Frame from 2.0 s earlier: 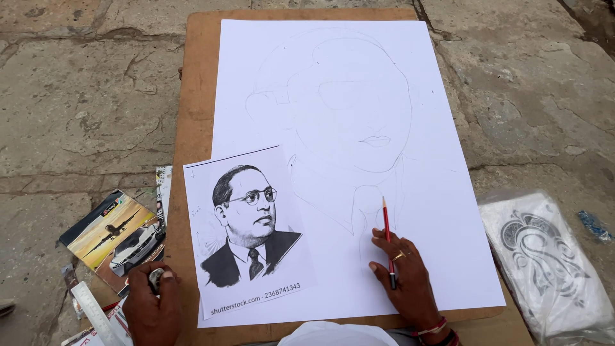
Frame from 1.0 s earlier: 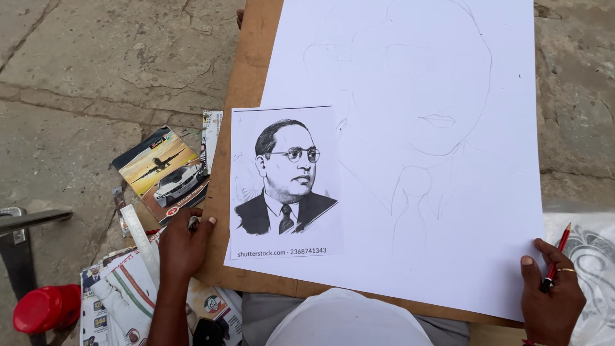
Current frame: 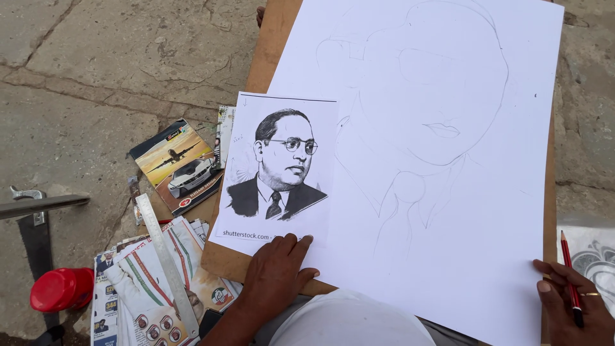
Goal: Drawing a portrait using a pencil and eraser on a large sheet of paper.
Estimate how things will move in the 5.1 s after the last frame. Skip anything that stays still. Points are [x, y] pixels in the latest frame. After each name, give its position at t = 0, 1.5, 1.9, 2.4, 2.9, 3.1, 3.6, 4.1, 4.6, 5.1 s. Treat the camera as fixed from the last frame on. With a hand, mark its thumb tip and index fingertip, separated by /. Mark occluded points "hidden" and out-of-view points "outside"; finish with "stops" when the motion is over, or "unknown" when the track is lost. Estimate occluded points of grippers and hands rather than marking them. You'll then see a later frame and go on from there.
red pencil: [571, 279] [552, 280] [539, 282] [543, 287] [542, 288] [486, 276] [371, 278] [406, 256] [581, 194] [575, 239]
small smudged eraser: hidden hidden hidden hidden hidden hidden [240, 238] [163, 239] [145, 242] [167, 232]
large white sheet with portrait sketch: [408, 139] [411, 142] [406, 145] [410, 150] [415, 147] [404, 137] [369, 130] [317, 134] [334, 155] [384, 169]
printed reference portrait: [281, 168] [287, 179] [279, 185] [276, 188] [278, 165] [265, 124] [247, 71] [209, 71] [220, 76] [258, 76]
left hand: [314, 274]/[308, 239] [303, 157]/[310, 127] [298, 164]/[303, 133] [307, 254]/[302, 223] [311, 265]/[303, 228] [281, 231]/[267, 205] [260, 235]/[232, 204] [183, 235]/[169, 209] [168, 239]/[156, 211] [190, 231]/[172, 200]
right hand: [543, 283]/[555, 271] [527, 285]/[534, 274] [517, 286]/[524, 271] [520, 290]/[523, 274] [522, 290]/[521, 275] [461, 283]/[466, 266] [352, 303]/[348, 279] [383, 276]/[382, 249] [536, 191]/[578, 177] [552, 226]/[576, 227]

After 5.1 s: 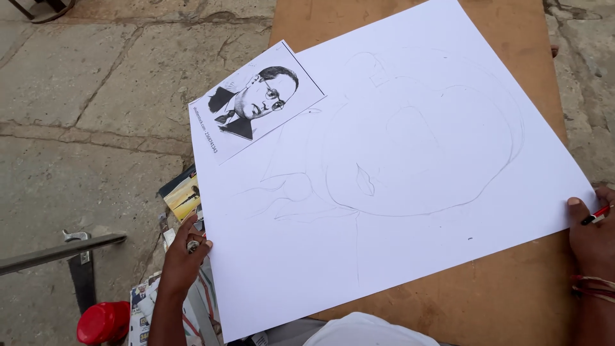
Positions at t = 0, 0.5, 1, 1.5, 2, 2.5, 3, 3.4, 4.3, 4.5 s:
red pencil: [601, 212] [596, 231] [512, 227] [493, 212] [424, 198] [379, 173] [414, 168] [493, 182] [465, 193] [470, 193]
small smudged eraser: [192, 246] [176, 213] hidden hidden hidden hidden hidden hidden hidden hidden
large white sheet with portrait sketch: [370, 159] [368, 161] [373, 156] [354, 151] [316, 132] stops
printed reference portrait: [258, 101] [254, 103] [262, 101] [303, 143] [309, 142] [304, 138] [288, 139] stops
left hand: [211, 244]/[195, 218] [195, 205]/[186, 194] [295, 135]/[289, 119] [327, 197]/[329, 177] [332, 199]/[334, 178] [334, 195]/[334, 175] [322, 196]/[323, 173] [318, 195]/[319, 172] stops
right hand: [572, 202]/[599, 200] [573, 221]/[593, 222] [473, 237]/[504, 214] [456, 222]/[485, 200] [410, 199]/[417, 180] [371, 171]/[369, 167] [410, 166]/[408, 159] [487, 176]/[484, 173] [455, 188]/[452, 182] [460, 188]/[457, 182]

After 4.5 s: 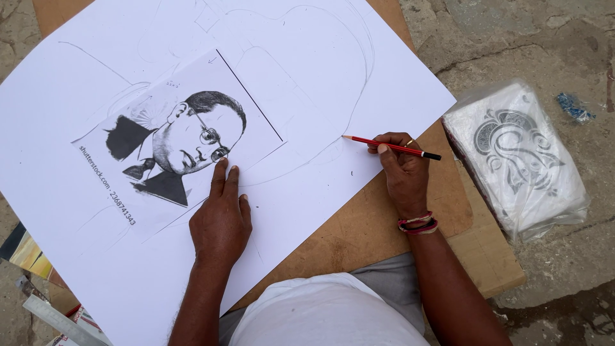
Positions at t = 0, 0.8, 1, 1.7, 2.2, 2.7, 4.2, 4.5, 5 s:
red pencil: [391, 147] [406, 125] [409, 120] [417, 107] [422, 93] [423, 74] [446, 70] [440, 99] [391, 146]
small smudged eraser: hidden hidden hidden hidden hidden hidden hidden [229, 200] [318, 119]
printed reference portrait: [179, 142] [180, 143] [181, 143] [182, 145] [182, 146] [183, 147] [181, 147] [171, 154] [170, 163]
left hand: [239, 200]/[231, 172] [240, 200]/[232, 172] [240, 200]/[232, 172] [242, 200]/[234, 173] [242, 201]/[234, 174] [242, 201]/[234, 173] [240, 204]/[233, 174] [237, 201]/[226, 179] [325, 126]/[319, 113]
right hand: [381, 145]/[377, 140] [395, 122]/[392, 119] [398, 117]/[395, 114] [407, 104]/[405, 101] [412, 89]/[409, 87] [414, 71]/[412, 68] [438, 56]/[436, 47] [424, 97]/[427, 87] [370, 161]/[384, 131]

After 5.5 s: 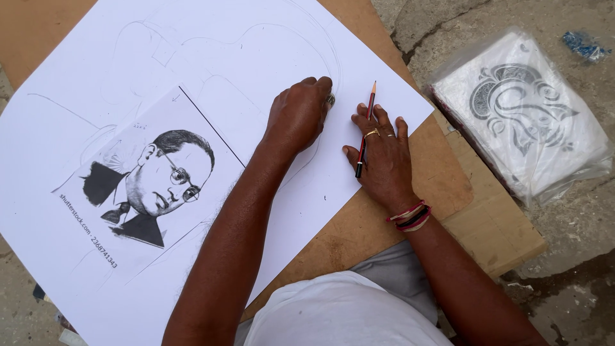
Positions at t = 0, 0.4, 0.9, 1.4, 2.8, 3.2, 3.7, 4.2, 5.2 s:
red pencil: [366, 130] [365, 129] [367, 131] [368, 132] [371, 133] [371, 132] [371, 133] [376, 126] [348, 173]
small smudged eraser: [330, 100] [323, 123] [316, 141] [333, 104] [336, 100] [326, 133] [290, 167] [252, 204] [225, 215]
large white sheet with portrait sketch: [183, 163] [183, 163] [183, 163] [183, 163] [183, 163] [183, 163] [183, 163] [198, 154] [182, 176]
left hand: [324, 104]/[322, 102] [316, 126]/[313, 127] [311, 147]/[308, 144] [329, 106]/[324, 109] [328, 101]/[326, 102] [322, 132]/[317, 134] [316, 143]/[314, 144] [254, 206]/[250, 199] [229, 220]/[224, 213]
right hand: [346, 149]/[356, 117] [346, 149]/[357, 115] [348, 150]/[358, 118] [350, 151]/[360, 120] [353, 151]/[363, 120] [353, 151]/[363, 121] [353, 152]/[363, 122] [346, 151]/[367, 109] [336, 171]/[331, 164]

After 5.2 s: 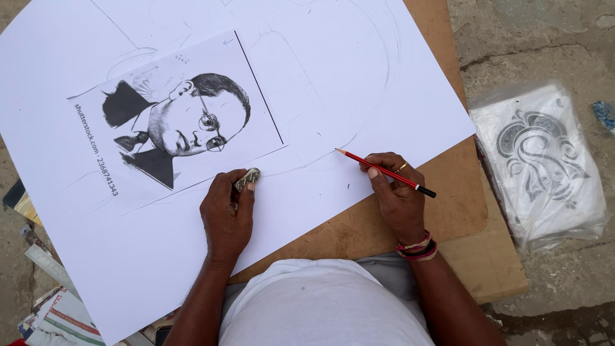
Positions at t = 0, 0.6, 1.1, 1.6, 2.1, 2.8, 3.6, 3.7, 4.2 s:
red pencil: [386, 173] [389, 170] [390, 170] [401, 164] [411, 156] [421, 144] [437, 125] [440, 125] [448, 114]
right hand: [375, 167]/[372, 159] [374, 165]/[371, 159] [375, 164]/[373, 157] [386, 159]/[384, 152] [394, 151]/[394, 144] [406, 139]/[407, 132] [423, 120]/[424, 115] [425, 118]/[426, 113] [434, 107]/[435, 102]

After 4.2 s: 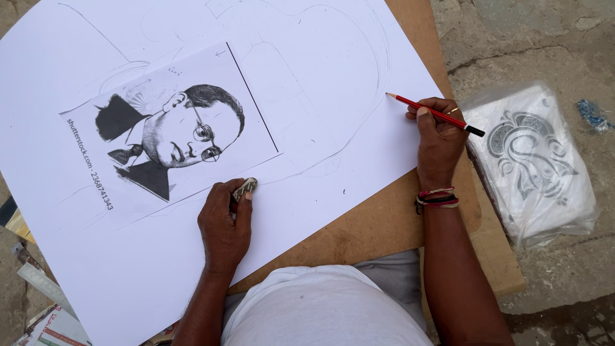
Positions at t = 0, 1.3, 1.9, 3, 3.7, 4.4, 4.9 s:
red pencil: [435, 113] [440, 70] [439, 48] [440, 12] [415, 106] stops
small smudged eraser: [245, 188] [246, 188] [244, 187] [242, 188] [378, 19] [388, 49] [382, 29]
left hand: [247, 193]/[244, 185] [247, 193]/[244, 184] [246, 192]/[244, 183] [245, 192]/[243, 184] [377, 21]/[374, 16] [384, 48]/[382, 41] [378, 33]/[373, 33]
right hand: [421, 107]/[422, 103] [427, 64]/[429, 62] [426, 42]/[426, 38] [425, 8]/[417, 8] [394, 118]/[412, 89] stops

